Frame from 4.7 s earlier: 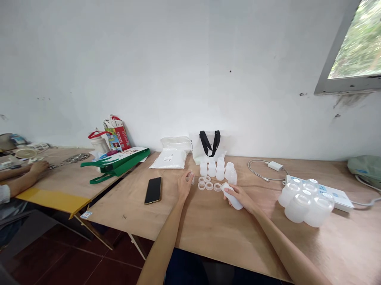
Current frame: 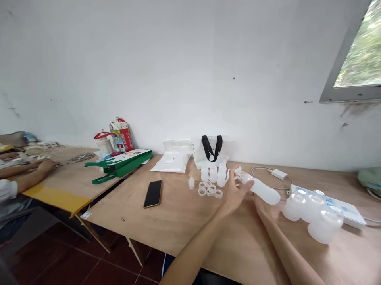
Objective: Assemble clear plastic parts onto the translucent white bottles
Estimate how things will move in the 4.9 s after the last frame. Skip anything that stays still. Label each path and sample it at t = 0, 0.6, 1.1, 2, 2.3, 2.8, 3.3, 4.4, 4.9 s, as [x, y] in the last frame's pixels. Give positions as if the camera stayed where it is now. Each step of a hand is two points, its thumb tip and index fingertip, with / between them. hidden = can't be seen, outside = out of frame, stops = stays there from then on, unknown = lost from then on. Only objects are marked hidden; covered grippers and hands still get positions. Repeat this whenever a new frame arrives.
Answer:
translucent white bottle: [266, 192] [232, 203] [223, 199] [221, 202] [225, 211] [231, 198] [227, 201] [224, 195] [246, 185]
clear dome cap: [245, 178] [217, 192] [213, 192] [210, 196] [210, 196] [216, 201] [222, 207] stops
clear bottle nipple: hidden hidden hidden hidden hidden hidden [216, 194] [213, 193] [208, 191]
white plastic screw ring: hidden hidden hidden hidden [215, 200] [225, 194] [220, 196] [218, 194] [241, 180]
left hand: [253, 183]/[240, 168] [220, 197]/[222, 189] [217, 193]/[216, 191] [214, 191]/[215, 195] [212, 192]/[214, 196] [203, 187]/[205, 193] [215, 194]/[219, 192] [215, 193]/[216, 195] [215, 191]/[209, 194]
right hand: [253, 186]/[248, 182] [223, 199]/[221, 201] [222, 202]/[222, 197] [217, 204]/[215, 193] [216, 203]/[212, 202] [227, 201]/[227, 194] [222, 202]/[223, 195] [225, 197]/[218, 190] [240, 185]/[244, 179]

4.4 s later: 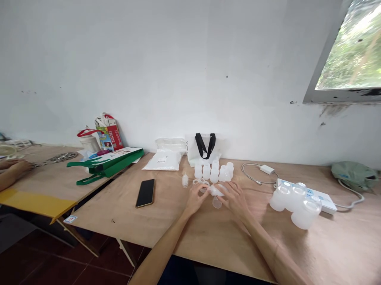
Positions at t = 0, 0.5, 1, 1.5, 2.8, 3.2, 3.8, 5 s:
translucent white bottle: [217, 192] [238, 181] [235, 182] [234, 183] [234, 184] [234, 184] [233, 186] [226, 192]
clear bottle nipple: [207, 189] [203, 188] [181, 168] [185, 176] stops
white plastic screw ring: [213, 190] [234, 176] [231, 178] [231, 178] [230, 179] [230, 179] [229, 181] [221, 187]
left hand: [210, 189]/[210, 191] [209, 188]/[203, 191] [184, 164]/[185, 165] [188, 174]/[186, 173] stops
right hand: [219, 193]/[213, 186] [233, 181]/[236, 175] [230, 183]/[233, 176] [229, 183]/[233, 177] [229, 184]/[232, 177] [229, 185]/[232, 178] [228, 186]/[230, 180] [221, 192]/[221, 185]

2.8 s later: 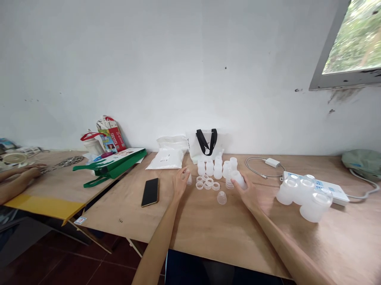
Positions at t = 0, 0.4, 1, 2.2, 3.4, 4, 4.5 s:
translucent white bottle: [238, 179] [238, 179] [235, 182] [229, 188] [224, 192] [221, 193] [232, 184]
white plastic screw ring: [234, 174] [234, 175] [233, 177] [225, 183] [218, 188] [209, 187] [207, 183]
left hand: [189, 172]/[188, 168] [189, 172]/[188, 168] [190, 173]/[189, 168] [191, 173]/[189, 169] [221, 190]/[223, 182] [218, 185]/[216, 187] [208, 180]/[207, 174]
right hand: [233, 179]/[236, 172] [233, 180]/[236, 173] [232, 181]/[234, 175] [225, 188]/[225, 181] [220, 193]/[220, 182] [219, 193]/[218, 188] [229, 185]/[230, 179]

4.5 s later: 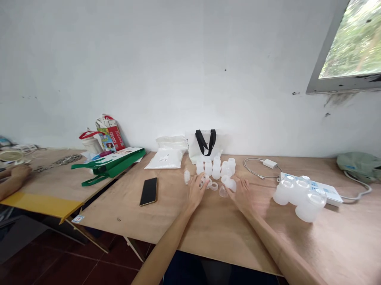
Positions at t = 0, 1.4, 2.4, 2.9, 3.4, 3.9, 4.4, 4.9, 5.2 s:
translucent white bottle: [230, 184] [236, 173] stops
translucent white bottle: [283, 192] [283, 192] [283, 192] [284, 186] [229, 205] [229, 204] [218, 194] [221, 199] [213, 192]
clear dome cap: hidden hidden [290, 183] [250, 186] [219, 189] [215, 188] [206, 187] [206, 187] [201, 183]
left hand: [207, 180]/[205, 174] [225, 194]/[227, 183] [253, 179]/[256, 170] [276, 182]/[276, 169] [228, 194]/[219, 183] [217, 189]/[218, 185] [214, 183]/[210, 189] [210, 183]/[210, 186] [207, 178]/[207, 182]
right hand: [227, 185]/[228, 179] [237, 181]/[240, 168] unknown

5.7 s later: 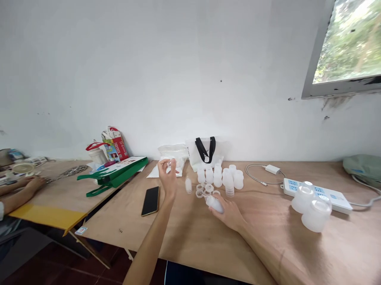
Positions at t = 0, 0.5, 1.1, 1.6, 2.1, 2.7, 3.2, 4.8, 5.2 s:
translucent white bottle: [215, 204] [245, 189] [246, 187] [226, 199] [221, 199] stops
clear dome cap: [168, 168] [215, 174] [231, 190] hidden hidden hidden hidden hidden hidden
clear bottle nipple: hidden hidden hidden [216, 189] [211, 191] [211, 192] [190, 182] [188, 180] [188, 179]
white plastic screw ring: [210, 200] [248, 182] [247, 180] [221, 192] [216, 195] [216, 196] [219, 194] [219, 194] [216, 194]
left hand: [173, 160]/[170, 159] [220, 172]/[221, 165] [236, 175]/[235, 173] [218, 190]/[222, 185] [216, 193]/[217, 195] [214, 192]/[214, 196] [194, 178]/[193, 176] [191, 177]/[186, 174] [217, 196]/[218, 185]
right hand: [213, 209]/[211, 199] [243, 187]/[249, 180] [243, 184]/[248, 178] [221, 197]/[219, 191] [217, 202]/[215, 194] [219, 202]/[217, 194] [219, 200]/[218, 195] stops

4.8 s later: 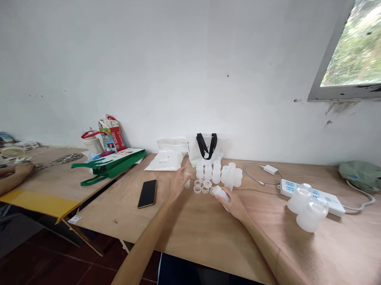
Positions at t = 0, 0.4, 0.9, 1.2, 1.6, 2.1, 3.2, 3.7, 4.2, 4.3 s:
translucent white bottle: [222, 196] [220, 195] [222, 196] [223, 192] [241, 183] [249, 180] [244, 173] stops
translucent white bottle: [298, 200] [298, 200] [298, 200] [298, 200] [298, 200] [298, 200] [298, 200] [298, 200] [263, 195] [250, 201]
white plastic screw ring: [217, 190] [214, 190] [214, 191] [203, 186] [201, 187] [201, 187] hidden hidden hidden hidden
left hand: [190, 172]/[185, 169] [216, 192]/[217, 181] [216, 192]/[216, 190] [208, 184]/[206, 185] [203, 187]/[206, 178] [202, 188]/[209, 184] [214, 197]/[217, 206] [212, 199]/[218, 195] [215, 200]/[218, 196] [215, 198]/[217, 194]
right hand: [216, 195]/[216, 191] [216, 196]/[218, 192] [216, 198]/[220, 193] [218, 194]/[223, 189] [236, 183]/[244, 178] [246, 180]/[255, 175] [244, 181]/[244, 172] unknown

